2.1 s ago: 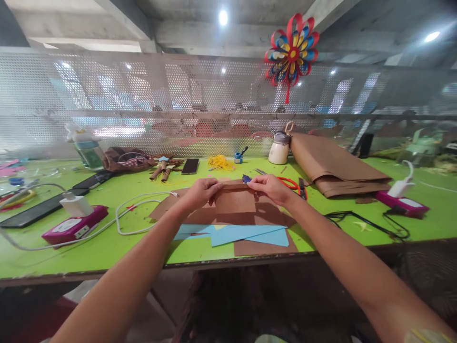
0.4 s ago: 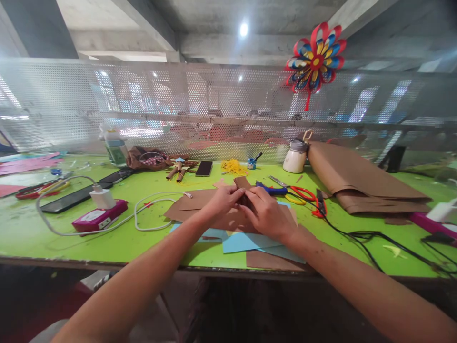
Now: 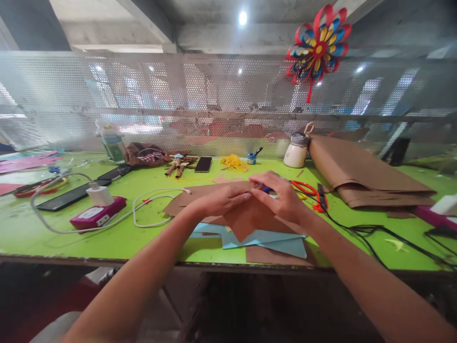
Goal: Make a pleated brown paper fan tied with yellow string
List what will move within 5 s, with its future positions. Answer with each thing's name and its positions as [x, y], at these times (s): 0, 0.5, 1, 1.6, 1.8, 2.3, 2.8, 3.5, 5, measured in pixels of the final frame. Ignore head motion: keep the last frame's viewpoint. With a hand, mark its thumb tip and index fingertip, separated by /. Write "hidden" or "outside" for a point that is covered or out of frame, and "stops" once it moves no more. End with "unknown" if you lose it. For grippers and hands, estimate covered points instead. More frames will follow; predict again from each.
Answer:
left hand: [251, 197]/[261, 197] [244, 203]/[242, 207] [240, 208]/[242, 209] [231, 209]/[237, 212] [228, 210]/[236, 212] [226, 210]/[235, 212] [228, 213]/[232, 213] [234, 212]/[231, 212] [247, 203]/[241, 210]
right hand: [257, 192]/[249, 183] [256, 201]/[252, 200] [251, 206]/[249, 209] [253, 209]/[252, 213] [254, 209]/[252, 212] [256, 210]/[254, 213] [256, 211]/[256, 213] [255, 211]/[256, 212] [254, 203]/[252, 205]

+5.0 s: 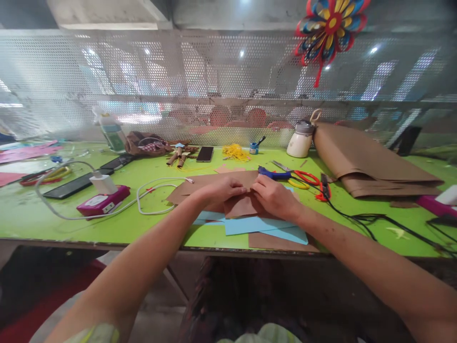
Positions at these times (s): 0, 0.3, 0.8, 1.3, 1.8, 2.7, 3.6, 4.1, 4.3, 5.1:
small pleated brown paper sheet: [245, 205] [248, 202] [252, 200] [251, 201] [250, 202] [250, 201] [253, 193] [248, 207] [249, 207] [247, 202]
left hand: [249, 191]/[242, 199] [250, 190]/[247, 197] [251, 191]/[248, 196] [249, 192]/[245, 198] [245, 192]/[240, 200] [243, 194]/[237, 199] [253, 200]/[255, 208] [253, 190]/[253, 193] [251, 195]/[249, 199] [238, 200]/[241, 200]

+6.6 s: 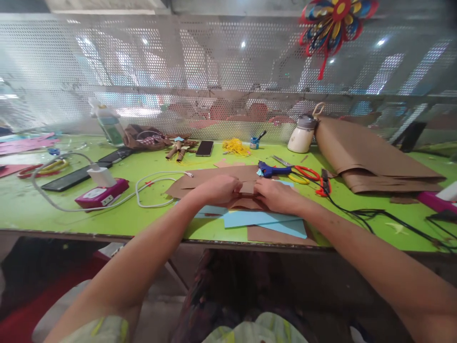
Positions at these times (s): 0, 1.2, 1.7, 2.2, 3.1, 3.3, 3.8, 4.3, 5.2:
small pleated brown paper sheet: [246, 197] [245, 195] [245, 196] [249, 195] [250, 195] [250, 195] [251, 194] [253, 199] [254, 189]
left hand: [235, 197]/[235, 198] [246, 183]/[233, 193] [247, 187]/[234, 195] [248, 189]/[250, 192] [249, 189]/[250, 193] [248, 191]/[247, 194] [245, 191]/[236, 199] [248, 194]/[239, 202] [242, 182]/[237, 189]
right hand: [257, 196]/[258, 197] [260, 188]/[258, 193] [259, 185]/[254, 189] [252, 185]/[251, 190] [254, 187]/[255, 190] [255, 186]/[258, 192] [259, 184]/[262, 190] [256, 191]/[257, 196] [270, 167]/[264, 182]

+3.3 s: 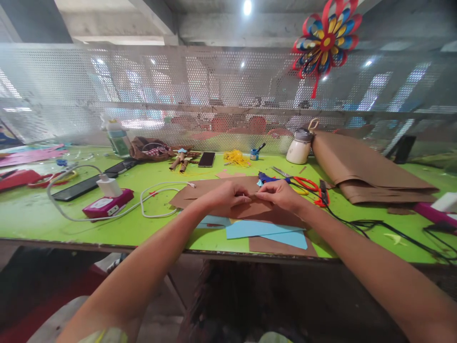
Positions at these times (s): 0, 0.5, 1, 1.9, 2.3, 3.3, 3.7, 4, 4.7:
small pleated brown paper sheet: [252, 205] [253, 204] [255, 209] [256, 199] [266, 209] [252, 211] [251, 212] [250, 211] [250, 205]
left hand: [250, 201]/[249, 204] [247, 201]/[239, 209] [250, 204]/[241, 212] [244, 192]/[240, 199] [251, 200]/[249, 205] [250, 204]/[252, 205] [248, 208]/[248, 207] [244, 209]/[246, 206] [240, 209]/[241, 210]
right hand: [257, 196]/[260, 202] [260, 195]/[263, 200] [257, 201]/[258, 206] [270, 178]/[265, 192] [266, 204]/[255, 199] [256, 206]/[255, 209] [256, 208]/[255, 209] stops

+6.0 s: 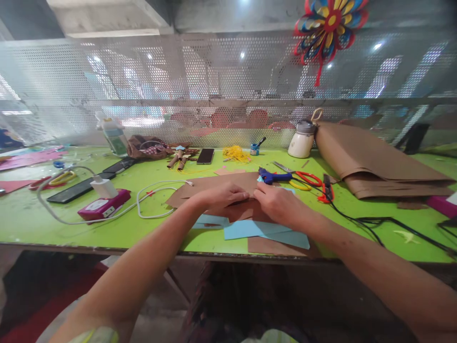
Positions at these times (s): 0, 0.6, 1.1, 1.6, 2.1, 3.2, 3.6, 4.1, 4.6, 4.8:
small pleated brown paper sheet: [248, 206] [244, 202] [250, 195] [250, 197] [250, 196] [257, 186] [263, 189] [258, 201] [252, 209] [248, 209]
left hand: [251, 198]/[247, 209] [249, 196]/[247, 203] [249, 195]/[249, 200] [246, 198]/[241, 206] [243, 197]/[237, 204] [241, 187]/[235, 198] [252, 201]/[253, 211] [245, 176]/[239, 182] [247, 201]/[245, 206] [242, 206]/[241, 206]
right hand: [263, 199]/[260, 202] [255, 196]/[250, 185] [255, 188]/[257, 195] [258, 196]/[256, 198] [260, 192]/[263, 200] [269, 180]/[259, 176] [266, 188]/[257, 187] [256, 198]/[261, 205] [257, 207]/[256, 207] [257, 206]/[254, 206]

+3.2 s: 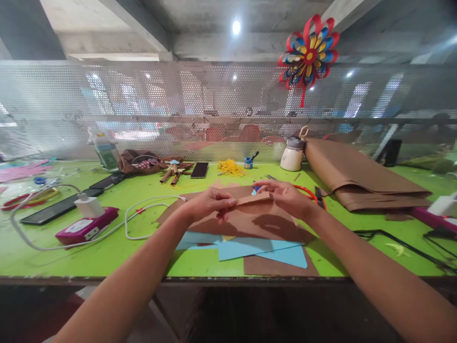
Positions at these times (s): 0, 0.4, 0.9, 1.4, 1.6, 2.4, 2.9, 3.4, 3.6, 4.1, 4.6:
small pleated brown paper sheet: [253, 201] [259, 205] [255, 217] [249, 225] [245, 225] [246, 217] [247, 216] [246, 221] [243, 223] [242, 223] [243, 218]
left hand: [237, 203]/[231, 214] [248, 217]/[250, 228] [241, 191]/[235, 197] [243, 217]/[241, 222] [238, 222]/[237, 222] [240, 227]/[238, 227] [231, 227]/[239, 225] [242, 228]/[241, 228] [245, 214]/[240, 225] [249, 217]/[242, 229] [247, 213]/[244, 223]
right hand: [265, 195]/[255, 191] [262, 204]/[253, 203] [252, 214]/[258, 221] [253, 223]/[252, 223] [253, 222]/[251, 222] [255, 223]/[254, 225] [262, 224]/[256, 228] [257, 228]/[257, 226] [255, 220]/[252, 221] [252, 215]/[249, 218] [254, 213]/[251, 217]

